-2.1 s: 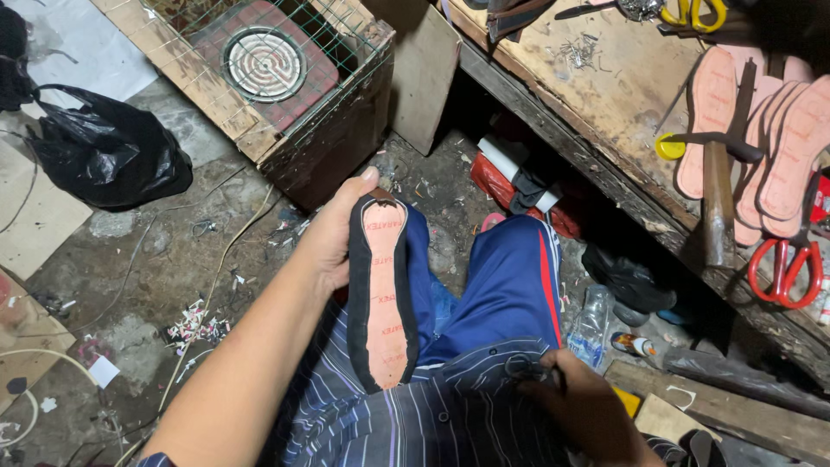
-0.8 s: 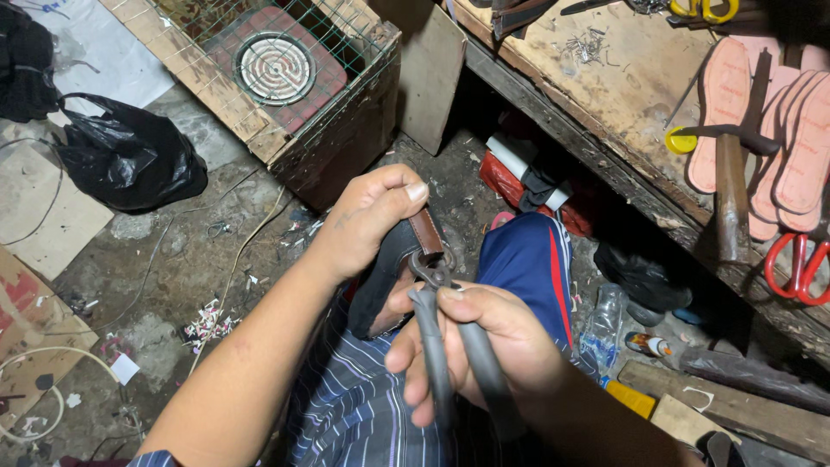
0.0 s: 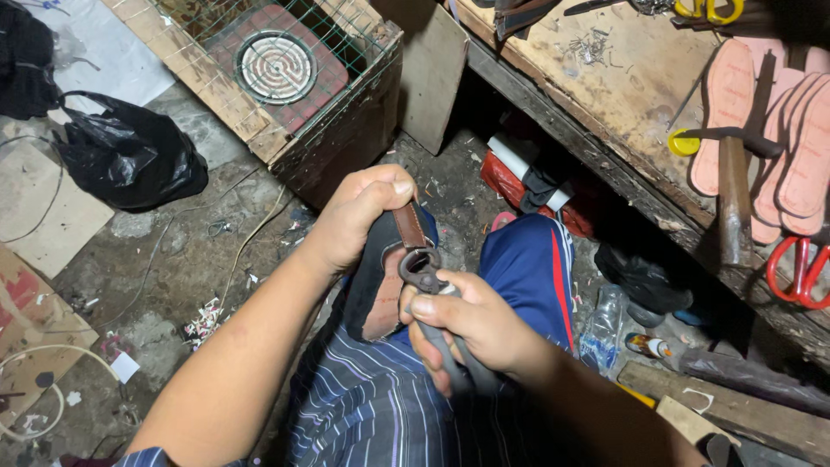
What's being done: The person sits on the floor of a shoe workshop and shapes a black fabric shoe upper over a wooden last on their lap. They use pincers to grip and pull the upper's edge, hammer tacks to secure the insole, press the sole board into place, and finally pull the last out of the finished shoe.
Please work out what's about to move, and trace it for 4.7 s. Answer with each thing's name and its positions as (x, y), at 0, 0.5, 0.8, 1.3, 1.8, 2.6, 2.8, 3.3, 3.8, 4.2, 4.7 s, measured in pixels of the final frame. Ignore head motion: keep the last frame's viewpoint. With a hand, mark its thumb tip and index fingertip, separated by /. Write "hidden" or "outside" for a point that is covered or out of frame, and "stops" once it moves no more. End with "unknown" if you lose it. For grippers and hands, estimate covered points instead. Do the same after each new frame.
black shoe on a wooden last: (384, 270) (374, 222) (377, 224) (411, 235) (432, 242) (446, 226) (425, 217) (414, 213) (393, 236) (379, 233) (394, 241)
metal pincers with grey handles: (438, 311) (635, 135) (663, 110) (473, 302) (496, 289) (499, 255) (484, 228) (461, 229) (476, 297) (433, 274) (446, 278)
left hand: (405, 187)/(411, 207) (348, 153)/(369, 155) (357, 147)/(372, 159) (421, 178)/(415, 194) (439, 195)/(422, 207) (459, 162)/(437, 179) (444, 137)/(428, 162) (431, 131)/(419, 158) (407, 172)/(399, 188) (376, 157)/(375, 177) (391, 178)/(385, 197)
right hand: (420, 302)/(411, 315) (610, 134)/(615, 136) (645, 124)/(661, 110) (463, 330)/(439, 290) (474, 303)/(475, 276) (482, 260)/(496, 234) (471, 234)/(477, 208) (457, 242)/(469, 204) (462, 267)/(418, 274) (405, 264)/(400, 261) (426, 298)/(433, 253)

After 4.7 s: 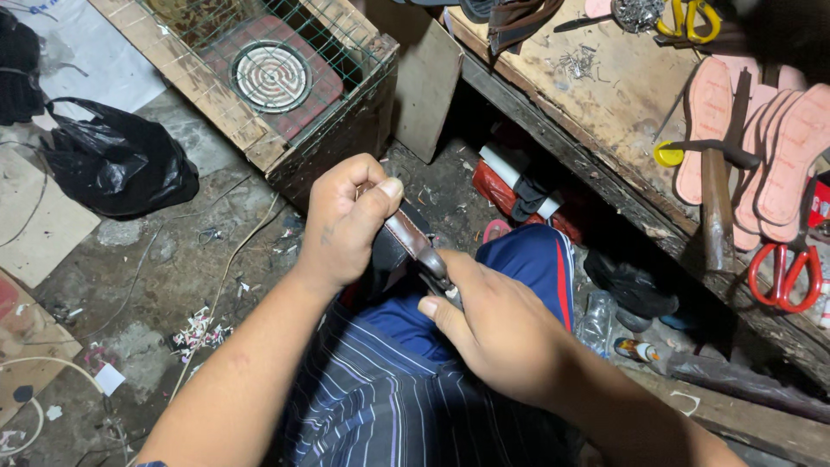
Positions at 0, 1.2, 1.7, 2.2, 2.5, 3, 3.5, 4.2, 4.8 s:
black shoe on a wooden last: (393, 249) (351, 237) (360, 237) (376, 251) (364, 242) (360, 246) (352, 248) stops
metal pincers with grey handles: (445, 285) (383, 274) (403, 318) (435, 308) (401, 269) (388, 279) (374, 283) (371, 287) (372, 309)
left hand: (390, 187)/(384, 206) (344, 237)/(364, 203) (355, 257)/(370, 209) (375, 272)/(390, 225) (362, 246)/(372, 206) (358, 257)/(357, 221) (340, 261)/(342, 223) (341, 263)/(327, 221) (332, 258)/(315, 220)
right hand: (425, 305)/(432, 260) (377, 289)/(401, 279) (387, 320)/(363, 299) (412, 323)/(404, 315) (390, 281)/(405, 268) (375, 286)/(395, 273) (366, 293)/(387, 277) (354, 295)/(381, 286) (342, 300)/(353, 323)

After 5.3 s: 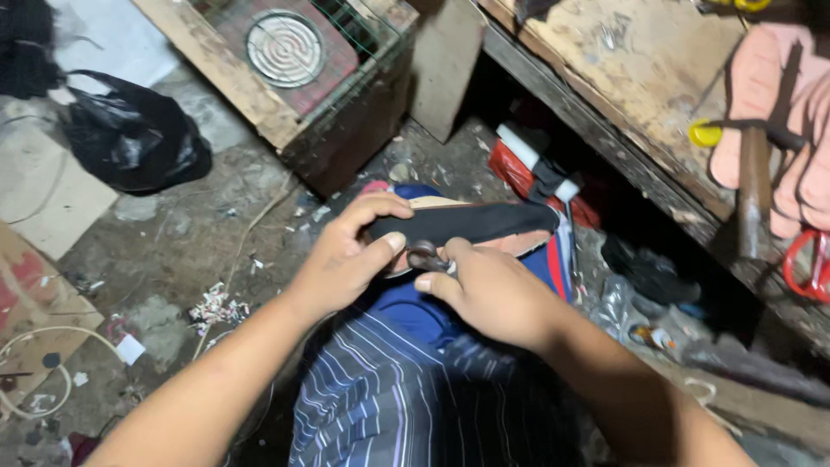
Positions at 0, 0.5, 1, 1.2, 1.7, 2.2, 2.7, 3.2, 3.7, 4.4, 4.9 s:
black shoe on a wooden last: (460, 227) (482, 240) (478, 242) (481, 242) (473, 242) (477, 241) (487, 244) (482, 250) (429, 265) (486, 282) (482, 286)
metal pincers with grey handles: (438, 263) (484, 308) (534, 361) (534, 361) (534, 361) (534, 361) (534, 361) (534, 361) (531, 345) (570, 292) (550, 272)
wooden-handled cobbler's hammer: (753, 179) (753, 179) (753, 179) (754, 162) (571, 254) (529, 271) (459, 272) (710, 129) (746, 160) stops
left hand: (395, 243)/(404, 221) (413, 263)/(425, 227) (421, 255)/(428, 226) (424, 265)/(431, 227) (435, 268)/(430, 215) (443, 274)/(433, 211) (439, 274)/(437, 213) (436, 287)/(431, 221) (428, 216)/(437, 175) (518, 260)/(540, 221) (528, 256)/(542, 215)
right hand: (419, 281)/(443, 259) (482, 329)/(500, 311) (671, 219)/(717, 198) (707, 204)/(764, 185) (553, 301)/(551, 281) (496, 310)/(495, 262) (460, 303)/(485, 289) (690, 169)/(733, 148) (524, 360)/(533, 324) (553, 310)/(565, 264) (549, 289)/(555, 280)

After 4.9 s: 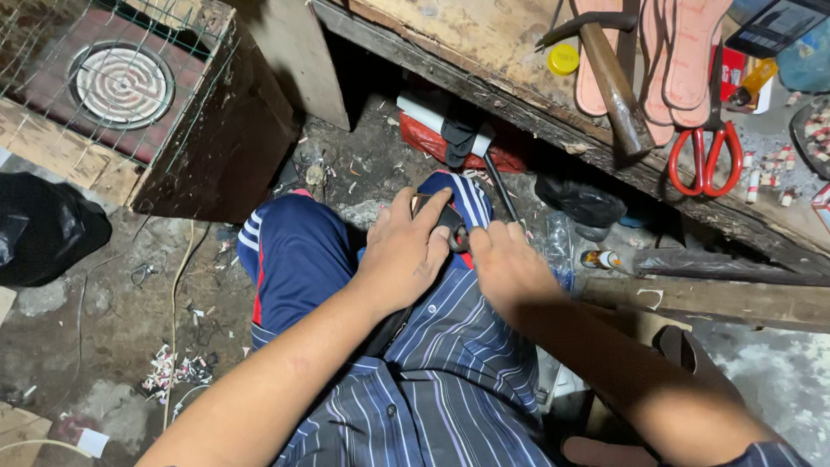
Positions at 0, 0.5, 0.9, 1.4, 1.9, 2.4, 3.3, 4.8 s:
black shoe on a wooden last: (409, 279) (409, 280) (408, 282) (405, 284) (398, 306) (379, 296) (374, 299) (382, 233)
metal pincers with grey handles: (468, 244) (471, 241) (468, 242) (447, 295) (451, 319) (434, 319) (425, 318) (477, 357)
wooden-handled cobbler's hammer: (612, 75) (612, 75) (612, 75) (612, 75) (612, 75) (612, 75) (612, 75) (621, 90)
left hand: (444, 234)/(445, 187) (449, 232)/(459, 204) (451, 230)/(457, 208) (419, 293)/(416, 247) (414, 321)/(410, 280) (394, 303)/(383, 259) (388, 312)/(379, 271) (415, 266)/(393, 196)
right hand: (479, 256)/(483, 245) (474, 258)/(481, 243) (468, 263)/(478, 246) (446, 313)/(454, 289) (448, 342)/(449, 313) (428, 345)/(420, 309) (424, 350)/(417, 319) (627, 132)/(605, 145)

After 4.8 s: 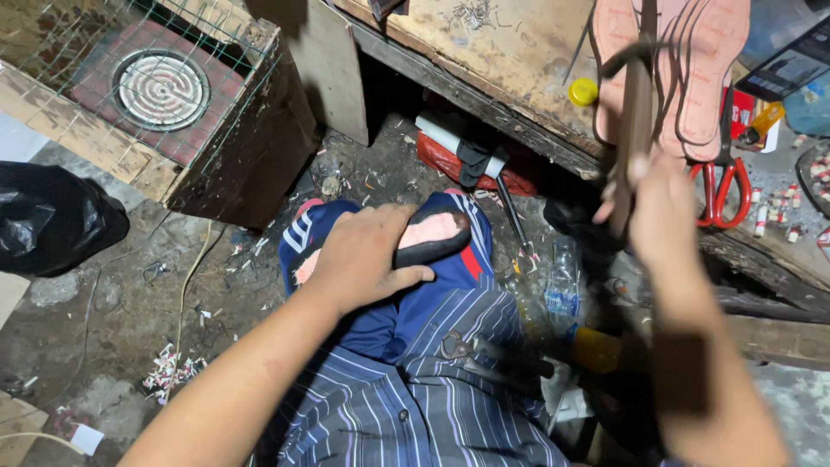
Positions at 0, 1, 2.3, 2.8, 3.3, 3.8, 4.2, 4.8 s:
black shoe on a wooden last: (399, 244) (391, 258) (388, 243) (395, 248) (369, 263) (352, 261) (326, 304) (391, 235)
wooden-handled cobbler's hammer: (635, 123) (547, 290) (536, 273) (571, 318) (512, 300) (491, 268) (470, 249) (432, 254)
left hand: (429, 277)/(412, 208) (427, 284)/(418, 224) (428, 274)/(420, 211) (426, 283)/(400, 207) (396, 295)/(363, 224) (373, 296)/(342, 218) (249, 217)/(303, 218) (299, 202)/(324, 197)
right hand: (639, 163)/(617, 173) (522, 312)/(521, 265) (530, 313)/(534, 302) (557, 331)/(561, 267) (517, 320)/(527, 266) (502, 297)/(500, 237) (472, 284)/(465, 232) (448, 276)/(456, 234)

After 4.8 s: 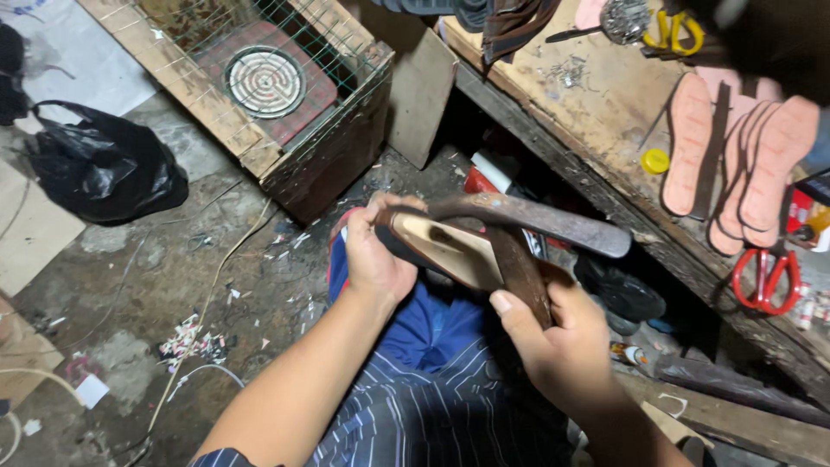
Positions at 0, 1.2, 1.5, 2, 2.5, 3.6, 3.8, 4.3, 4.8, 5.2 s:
black shoe on a wooden last: (447, 250) (467, 267) (461, 274) (457, 253) (463, 265) (468, 261) (463, 278) (462, 273) (461, 269) (457, 260)
wooden-handled cobbler's hammer: (519, 266) (535, 284) (524, 265) (544, 312) (572, 314) (588, 301) (585, 307) (544, 278) (590, 327) (579, 306)
left hand: (372, 202)/(395, 203) (455, 285)/(444, 252) (456, 295)/(441, 254) (455, 254)/(424, 232) (457, 284)/(438, 249) (455, 253)/(425, 231) (433, 322)/(429, 233) (421, 281)/(458, 243) (417, 282)/(449, 242) (408, 285)/(443, 228)
right hand: (506, 297)/(519, 260) (536, 313)/(550, 278) (535, 294)/(538, 255) (531, 334)/(539, 307) (565, 334)/(575, 314) (579, 321)/(596, 286) (580, 334)/(594, 296) (543, 318)/(561, 277) (583, 340)/(587, 308) (576, 329)/(592, 296)

